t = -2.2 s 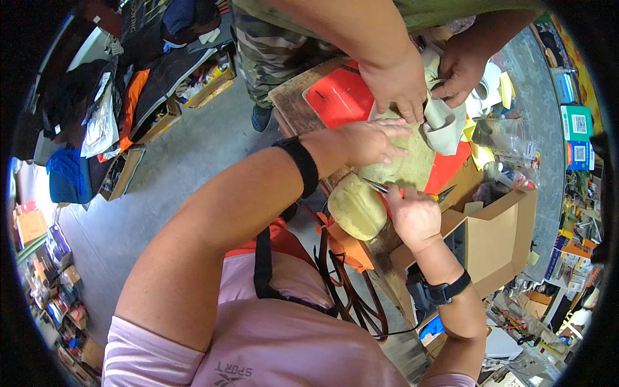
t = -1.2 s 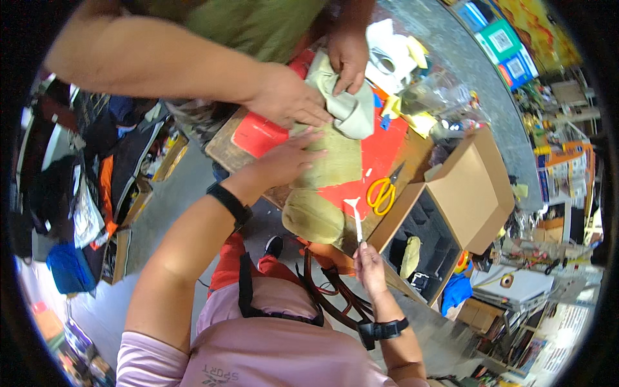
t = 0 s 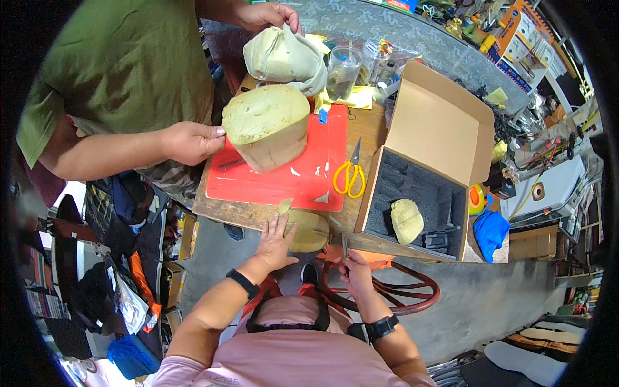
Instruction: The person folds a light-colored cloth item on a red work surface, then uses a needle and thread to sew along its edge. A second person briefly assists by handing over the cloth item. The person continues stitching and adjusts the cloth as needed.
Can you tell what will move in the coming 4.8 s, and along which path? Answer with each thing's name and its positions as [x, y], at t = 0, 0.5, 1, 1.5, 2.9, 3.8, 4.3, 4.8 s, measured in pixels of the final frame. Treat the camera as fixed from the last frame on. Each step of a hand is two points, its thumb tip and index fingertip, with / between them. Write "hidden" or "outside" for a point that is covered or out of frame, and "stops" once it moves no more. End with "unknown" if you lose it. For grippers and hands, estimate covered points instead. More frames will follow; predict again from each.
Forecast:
rounded foam offcut: [306, 230] [303, 229] [296, 227] [293, 226] [303, 209] [301, 206] [315, 192] [322, 194]
slim metal knife: [344, 244] [351, 221] [343, 211] [350, 217] stops
left hand: [295, 258]/[295, 222] [283, 246]/[286, 218] [263, 230]/[260, 221] [250, 225]/[252, 219] [280, 224]/[283, 207] [280, 224]/[281, 208] [296, 216]/[300, 194] [304, 227]/[309, 204]
right hand: [345, 261]/[340, 249] [342, 235]/[352, 219] [329, 235]/[333, 223] [332, 233]/[334, 228] [335, 226]/[338, 225] [334, 224]/[337, 222] [338, 242]/[336, 243] [341, 257]/[341, 258]

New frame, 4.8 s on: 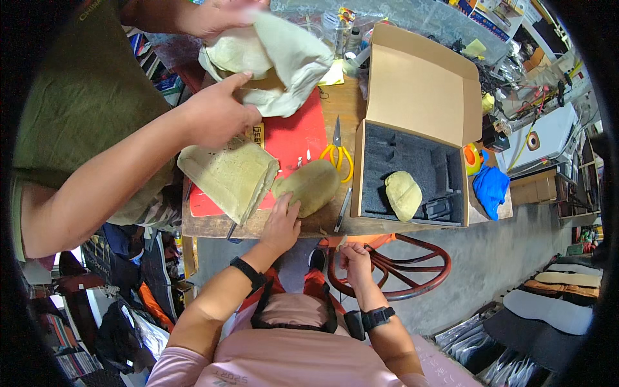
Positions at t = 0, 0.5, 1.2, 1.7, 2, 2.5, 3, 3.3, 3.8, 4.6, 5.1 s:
large yellowish foam headrest: [230, 179] [230, 179] [230, 179] [230, 179] [230, 179] [230, 179] [230, 179] [230, 179] [230, 179] [230, 179] [235, 195]
rounded foam offcut: [309, 187] [318, 196] [323, 209] [318, 209] stops
left hand: [298, 224]/[297, 199] [306, 228]/[299, 192] [306, 227]/[296, 199] [277, 237]/[272, 223] [265, 236]/[262, 228] [233, 228]/[224, 218] [251, 229]/[248, 226] [262, 232]/[255, 232] [262, 230]/[256, 231] [271, 238]/[267, 235] [278, 245]/[277, 242]
right hand: [343, 246]/[343, 247] [347, 248]/[346, 250] [337, 237]/[337, 240] [330, 219]/[330, 221] [334, 219]/[336, 222] [330, 228]/[333, 232] [319, 215]/[318, 216] [319, 213]/[319, 215] [316, 219]/[315, 221] [311, 220]/[307, 221] [285, 215]/[288, 217]

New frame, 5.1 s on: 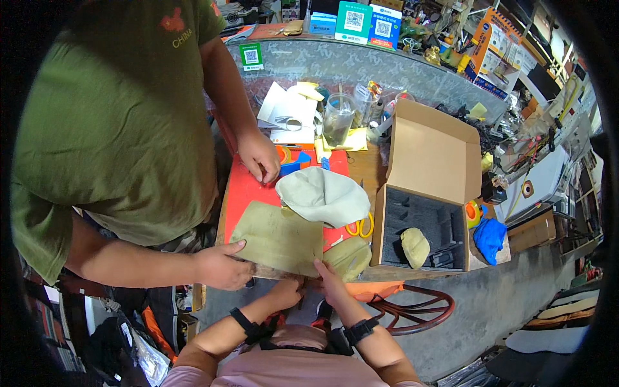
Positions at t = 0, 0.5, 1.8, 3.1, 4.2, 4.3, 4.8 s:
large yellowish foam headrest: [279, 239] [248, 229] [317, 305] [295, 258] [264, 237] [261, 233] [225, 213]
pale grey fabric cover: [324, 195] [322, 191] [266, 253] [279, 202] [271, 190] [270, 188] [225, 166]
left hand: [306, 287]/[304, 284] [305, 220]/[303, 214] [257, 243]/[252, 236] [278, 216]/[278, 214] [283, 190]/[281, 189] [283, 191]/[279, 190] [265, 214]/[264, 210]
right hand: [316, 261]/[315, 263] [320, 263]/[317, 265] [378, 306]/[370, 305] [353, 280]/[353, 274] [294, 272]/[326, 247] [292, 273]/[323, 246] [277, 276]/[303, 249]

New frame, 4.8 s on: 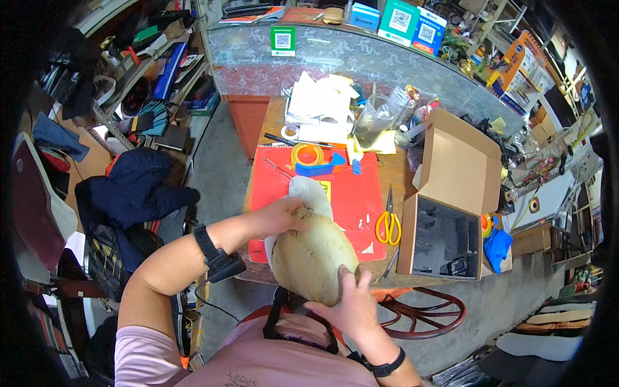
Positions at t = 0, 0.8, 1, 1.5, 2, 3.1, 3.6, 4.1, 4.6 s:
pale grey fabric cover: [308, 194] [288, 197] [288, 197] [291, 196] [289, 190] [289, 204] [282, 201] [294, 199] [290, 196]
left hand: [309, 227]/[306, 221] [285, 235]/[281, 227] [285, 235]/[283, 228] [282, 235]/[285, 226] [288, 222]/[283, 216] [303, 237]/[300, 231] [295, 238]/[294, 228] [302, 234]/[296, 227] [303, 229]/[296, 224]
right hand: [324, 294]/[350, 265] [301, 227]/[298, 221] [306, 226]/[306, 222] [316, 229]/[309, 221] [299, 233]/[302, 215] [329, 223]/[328, 214] [350, 228]/[348, 224] [324, 226]/[319, 219] [316, 233]/[314, 218]

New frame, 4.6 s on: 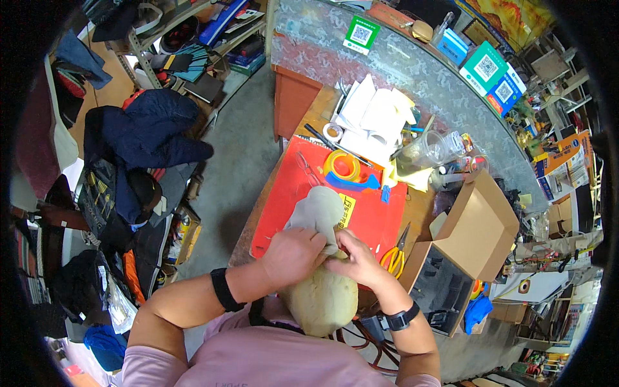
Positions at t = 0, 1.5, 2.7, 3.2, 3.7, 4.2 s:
large yellowish foam headrest: [323, 295] [331, 300] [350, 313] [353, 315] [359, 305] [367, 294]
pale grey fabric cover: [318, 214] [328, 224] [358, 245] [357, 247] [363, 243] [380, 249]
left hand: [322, 254]/[316, 248] [332, 267]/[328, 264] [353, 291]/[350, 284] [337, 300]/[342, 294] [350, 293]/[353, 287] [344, 272]/[349, 258]
right hand: [331, 258]/[334, 242] [358, 262]/[356, 260] [357, 297]/[381, 277] [367, 291]/[383, 276] [343, 320]/[394, 285] [396, 305]/[413, 285]

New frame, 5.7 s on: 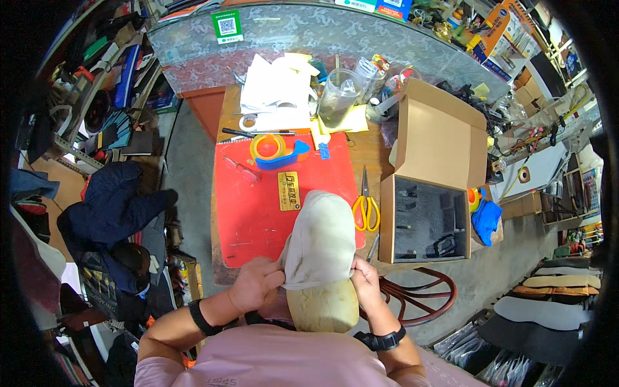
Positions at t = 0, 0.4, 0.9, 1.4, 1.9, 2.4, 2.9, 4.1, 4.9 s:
large yellowish foam headrest: [324, 298] [327, 298] [329, 305] [333, 298] [356, 265] [344, 257] [325, 254] [321, 242] [327, 225]
pale grey fabric cover: [320, 240] [324, 239] [330, 246] [335, 235] [330, 217] [346, 208] [295, 208] [286, 203] [286, 200]
left hand: [275, 286]/[277, 282] [287, 294]/[281, 288] [291, 305]/[288, 299] [301, 294]/[297, 288] [318, 289]/[315, 281] [306, 250]/[302, 239] [283, 266]/[279, 263] [286, 256]/[271, 243] [292, 261]/[289, 252]
right hand: [350, 273]/[346, 271] [339, 295]/[353, 275] [347, 285]/[360, 284] [334, 309]/[347, 290] [337, 283]/[355, 255] [381, 239]/[393, 228] [336, 262]/[367, 232] [352, 215]/[339, 227] [308, 238]/[335, 212]

